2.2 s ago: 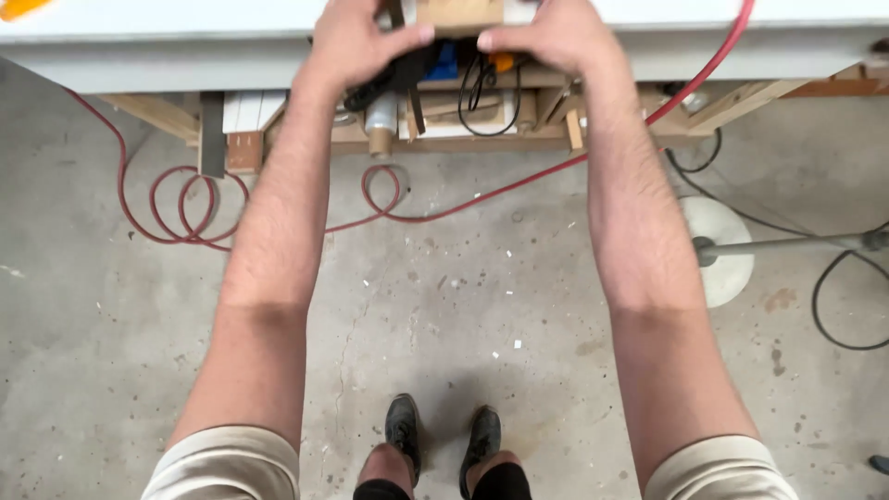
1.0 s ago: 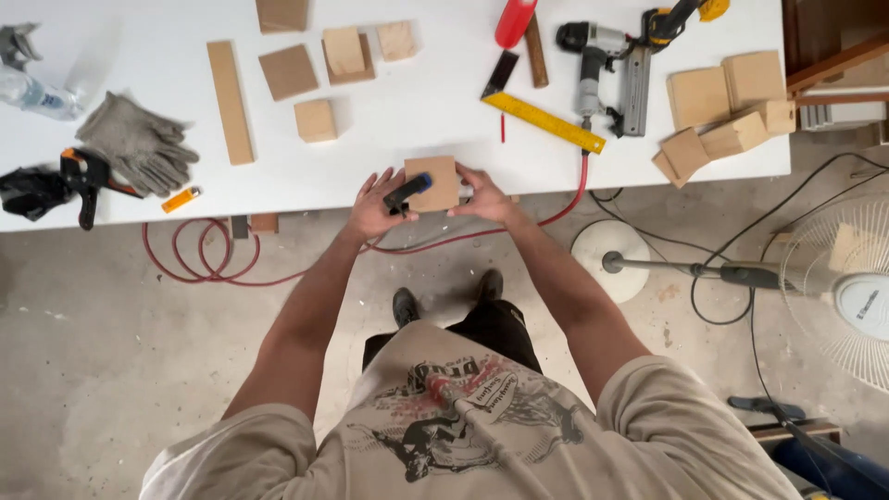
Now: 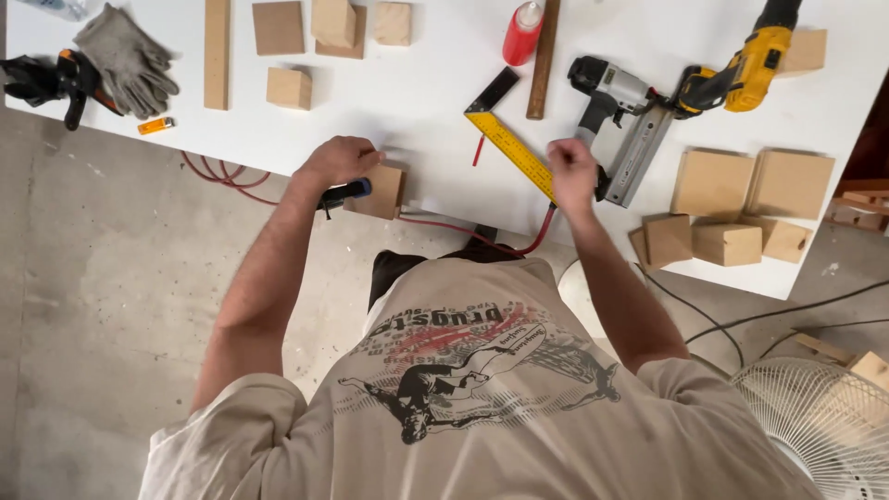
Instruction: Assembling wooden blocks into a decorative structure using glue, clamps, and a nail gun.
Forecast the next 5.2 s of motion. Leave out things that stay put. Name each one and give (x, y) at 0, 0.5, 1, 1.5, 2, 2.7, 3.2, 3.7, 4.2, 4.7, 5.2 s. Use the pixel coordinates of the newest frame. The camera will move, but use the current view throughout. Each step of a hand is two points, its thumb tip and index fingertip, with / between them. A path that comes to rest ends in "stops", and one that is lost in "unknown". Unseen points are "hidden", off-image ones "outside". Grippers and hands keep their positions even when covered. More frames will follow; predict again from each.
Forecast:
yellow try square: (508, 144) (508, 144) (507, 137) (472, 126) (383, 144) (414, 183) (409, 180) (375, 169) (380, 173) (386, 180) (389, 177)
left hand: (383, 156)/(371, 162) (345, 161)/(346, 163) (327, 141)/(330, 141) (408, 135)/(427, 106) (376, 151)/(390, 143) (370, 144)/(371, 137) (359, 157)/(358, 153) (358, 159)/(363, 154) (358, 165)/(364, 157) (360, 169)/(360, 161) (348, 162)/(342, 165)
right hand: (552, 148)/(551, 147) (434, 202)/(432, 202) (518, 167)/(524, 141) (424, 125)/(425, 121) (420, 118)/(397, 100) (416, 138)/(406, 144) (417, 133)/(403, 143) (393, 127)/(378, 137) stops

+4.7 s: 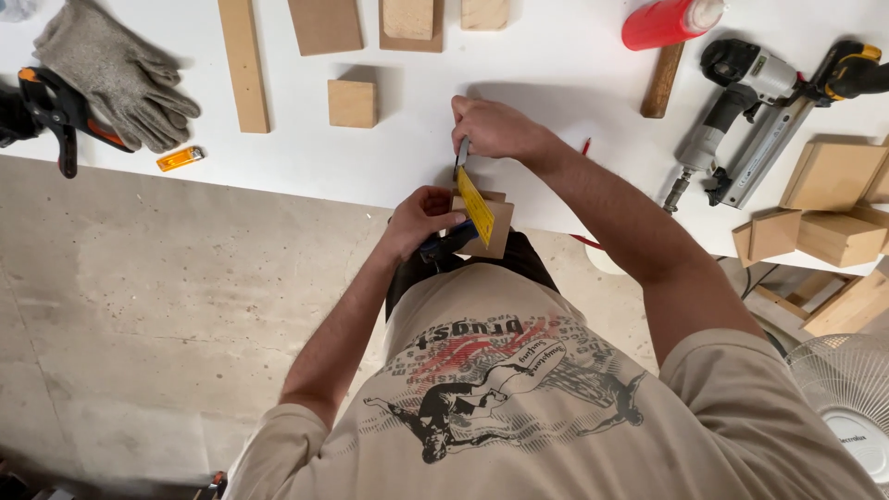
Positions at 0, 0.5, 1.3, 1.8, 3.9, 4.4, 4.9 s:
tiered wooden block assembly: (485, 226) (487, 226) (477, 221) (467, 212) hidden hidden (474, 214)
yellow try square: (472, 200) (481, 202) (506, 99) (551, 24) hidden hidden hidden
pneumatic nail gun with red hose: (745, 103) (745, 103) (745, 103) (745, 103) (469, 316) (472, 301) (479, 299)
left hand: (473, 219)/(453, 192) (462, 215)/(451, 217) (461, 217)/(451, 208) (464, 219)/(451, 203) unknown
right hand: (472, 149)/(463, 154) (476, 146)/(460, 153) (490, 157)/(493, 139) (561, 96)/(562, 86) (457, 313)/(456, 347) (453, 307)/(466, 308) (454, 307)/(476, 293)

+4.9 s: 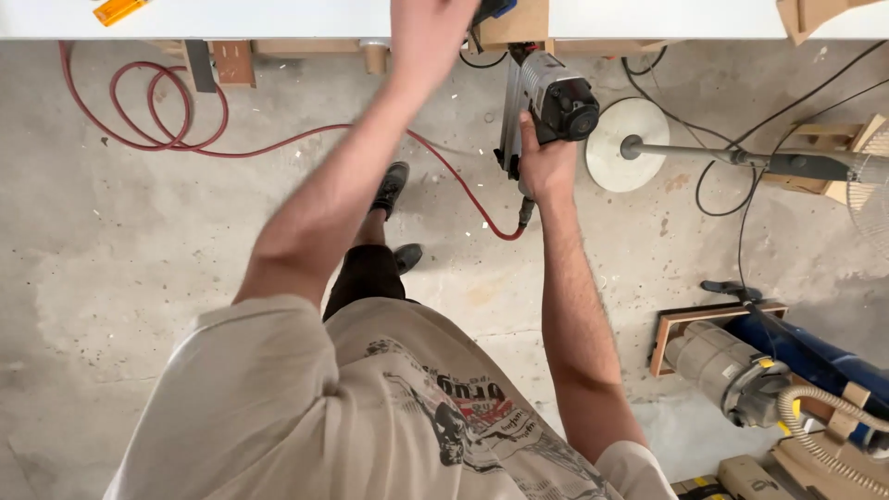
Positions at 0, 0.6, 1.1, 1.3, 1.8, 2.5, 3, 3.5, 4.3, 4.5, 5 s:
pneumatic nail gun with red hose: (550, 100) (553, 106) (554, 109) (552, 111) (547, 110) (525, 120) (528, 110) (532, 109) (530, 168) (537, 251) (567, 306)
left hand: (471, 23)/(470, 61) (512, 53)/(528, 57) (514, 54)/(531, 62) (515, 55)/(532, 62) (513, 53)/(528, 66) (491, 53)/(513, 60) (494, 54)/(511, 58) (494, 55)/(508, 61) (508, 92)/(523, 104) (494, 185)/(493, 190) (450, 135)/(445, 133)
right hand: (524, 114)/(542, 106) (528, 122)/(542, 118) (526, 121)/(542, 115) (526, 122)/(537, 121) (528, 121)/(537, 125) (512, 124)/(501, 158) (513, 114)/(502, 150) (519, 112)/(508, 151) (507, 180)/(497, 218) (513, 261)/(506, 293) (546, 318)/(546, 319)

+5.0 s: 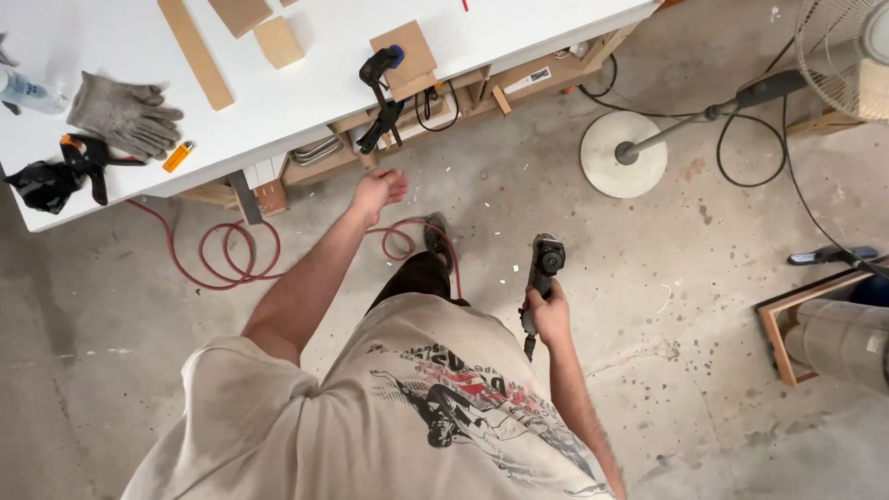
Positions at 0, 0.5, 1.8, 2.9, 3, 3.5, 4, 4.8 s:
tiered wooden block assembly: (404, 60) (404, 60) (404, 60) (404, 60) (404, 60) (404, 60) (402, 58) (413, 37)
black and blue bar clamp: (379, 94) (379, 94) (390, 93) (392, 109) (392, 111) (391, 96) (386, 87) (189, 98)
pneumatic nail gun with red hose: (545, 271) (547, 67) outside stops
left hand: (403, 171)/(402, 173) (409, 136)/(410, 142) (386, 102)/(383, 90) (383, 91)/(380, 95) (385, 92)/(381, 95) (393, 98)/(390, 97) (383, 103)/(383, 102) (39, 29)/(77, 53)
right hand: (529, 288)/(532, 291) (543, 103)/(556, 90) (385, 146)/(389, 139) (399, 147)/(394, 145) (401, 147)/(394, 144) (403, 135)/(416, 125) (402, 92)/(424, 33) (412, 57)/(426, 7)

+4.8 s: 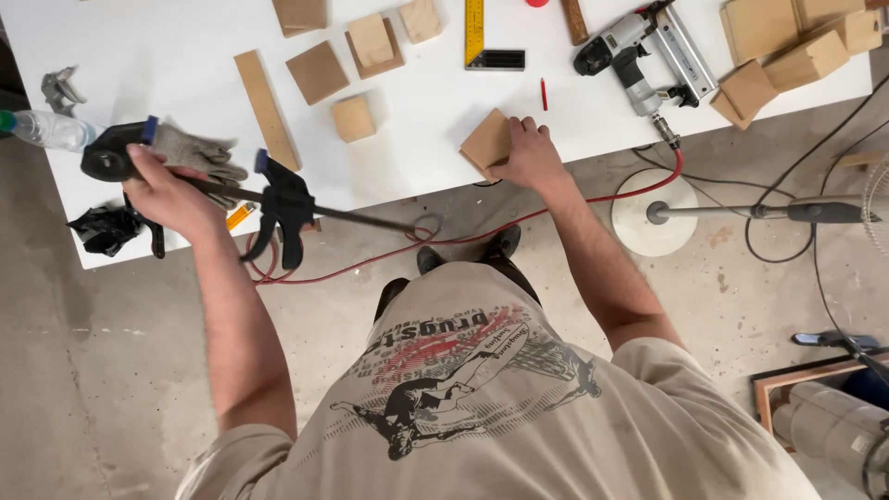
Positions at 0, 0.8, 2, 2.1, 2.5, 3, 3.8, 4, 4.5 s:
tiered wooden block assembly: (489, 143) (473, 144) (492, 109) (498, 103) (501, 76) (512, 99) (536, 123) (543, 128) (541, 132)
black and blue bar clamp: (264, 197) (286, 154) (332, 167) stops
small pale wooden cube: (353, 118) (333, 107) stops
left hand: (137, 155)/(168, 171) (185, 161)/(216, 167) (502, 138)/(444, 95) (508, 134)/(455, 100) (510, 112)/(462, 91) (518, 138)/(463, 103) (522, 137)/(511, 122) (531, 137)/(519, 118) (530, 138)/(519, 125)
right hand: (489, 175)/(510, 123) (496, 169)/(483, 113) (540, 126)/(523, 123) (547, 106)/(532, 92) (551, 69)/(539, 48) (552, 66)/(536, 44) (545, 87)/(532, 75) (535, 82)/(534, 86) (526, 87)/(536, 98)

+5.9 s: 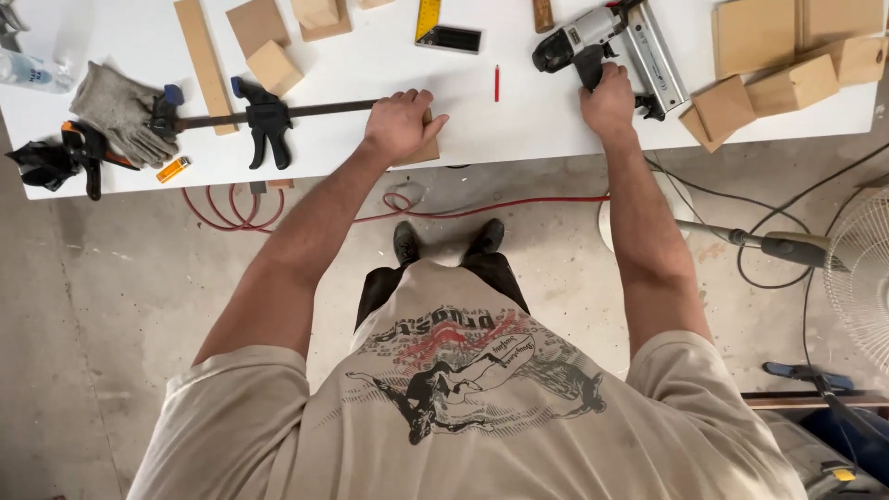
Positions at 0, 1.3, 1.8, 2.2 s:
tiered wooden block assembly: (417, 139) hidden (402, 153) (402, 153)
pneumatic nail gun with red hose: (604, 53) (434, 229) (435, 219) (513, 225)
right hand: (583, 92)/(599, 76) (413, 236)/(414, 251) (405, 237)/(427, 221) (479, 248)/(500, 225)

